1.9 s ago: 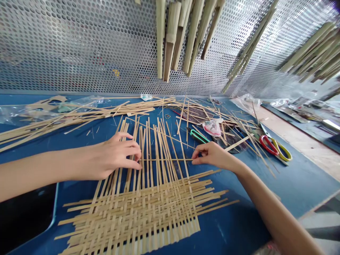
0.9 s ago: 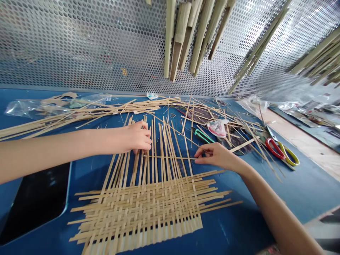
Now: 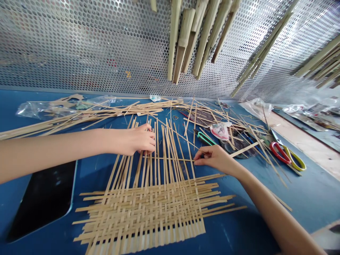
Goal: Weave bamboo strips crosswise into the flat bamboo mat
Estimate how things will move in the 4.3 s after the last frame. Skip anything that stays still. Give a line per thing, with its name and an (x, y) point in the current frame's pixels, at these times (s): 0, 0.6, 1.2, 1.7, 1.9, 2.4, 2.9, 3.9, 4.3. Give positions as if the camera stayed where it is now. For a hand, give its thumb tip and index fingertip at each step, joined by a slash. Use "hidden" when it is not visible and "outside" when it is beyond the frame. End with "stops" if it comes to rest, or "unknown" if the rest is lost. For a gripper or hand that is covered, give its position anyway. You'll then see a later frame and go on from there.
long thin bamboo strip: (181, 136) (180, 135) (178, 135) (174, 134) (174, 133) (174, 132) (174, 136) (177, 130) (179, 133)
left hand: (133, 146)/(143, 156) (135, 146)/(142, 156) (137, 143)/(140, 144) (132, 151)/(133, 151) (132, 152)/(131, 152) (130, 152)/(130, 155) (127, 162)/(130, 157) (129, 161)/(132, 154) (129, 158)/(132, 155)

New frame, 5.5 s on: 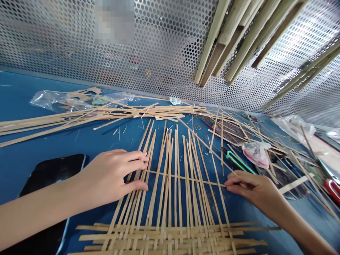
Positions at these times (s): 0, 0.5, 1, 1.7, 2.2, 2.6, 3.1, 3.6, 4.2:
left hand: (148, 184)/(146, 169) (146, 186)/(141, 174) (142, 173)/(140, 164) (143, 175)/(140, 143) (142, 179)/(141, 144) (147, 181)/(137, 141) (144, 179)/(146, 153) (146, 171)/(146, 158) (147, 175)/(145, 162)

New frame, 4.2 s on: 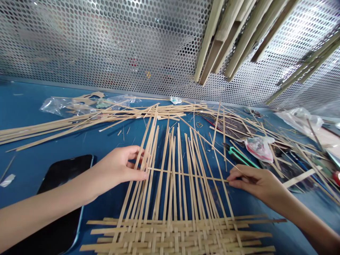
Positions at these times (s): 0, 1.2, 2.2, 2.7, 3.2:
short flat bamboo strip: (188, 174) (185, 173) (189, 174) (178, 171) (184, 174)
long thin bamboo strip: (212, 146) (210, 144) (216, 142) (214, 136) (229, 132)
right hand: (227, 182)/(228, 184) (226, 181)/(229, 184) (230, 182)/(233, 181) (224, 181)/(225, 180) (228, 178)/(229, 173)

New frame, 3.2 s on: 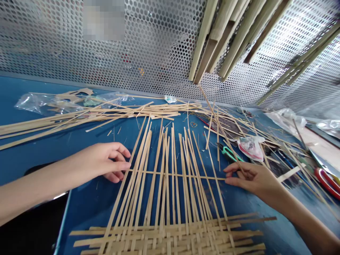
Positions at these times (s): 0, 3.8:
long thin bamboo strip: (223, 132) (211, 142)

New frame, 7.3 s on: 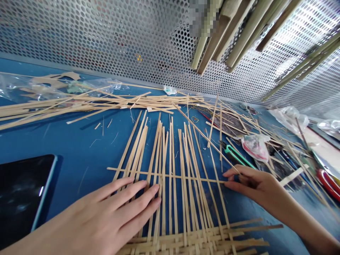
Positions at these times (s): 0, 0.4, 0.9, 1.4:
long thin bamboo strip: (209, 141) (209, 141) (208, 134) (208, 135)

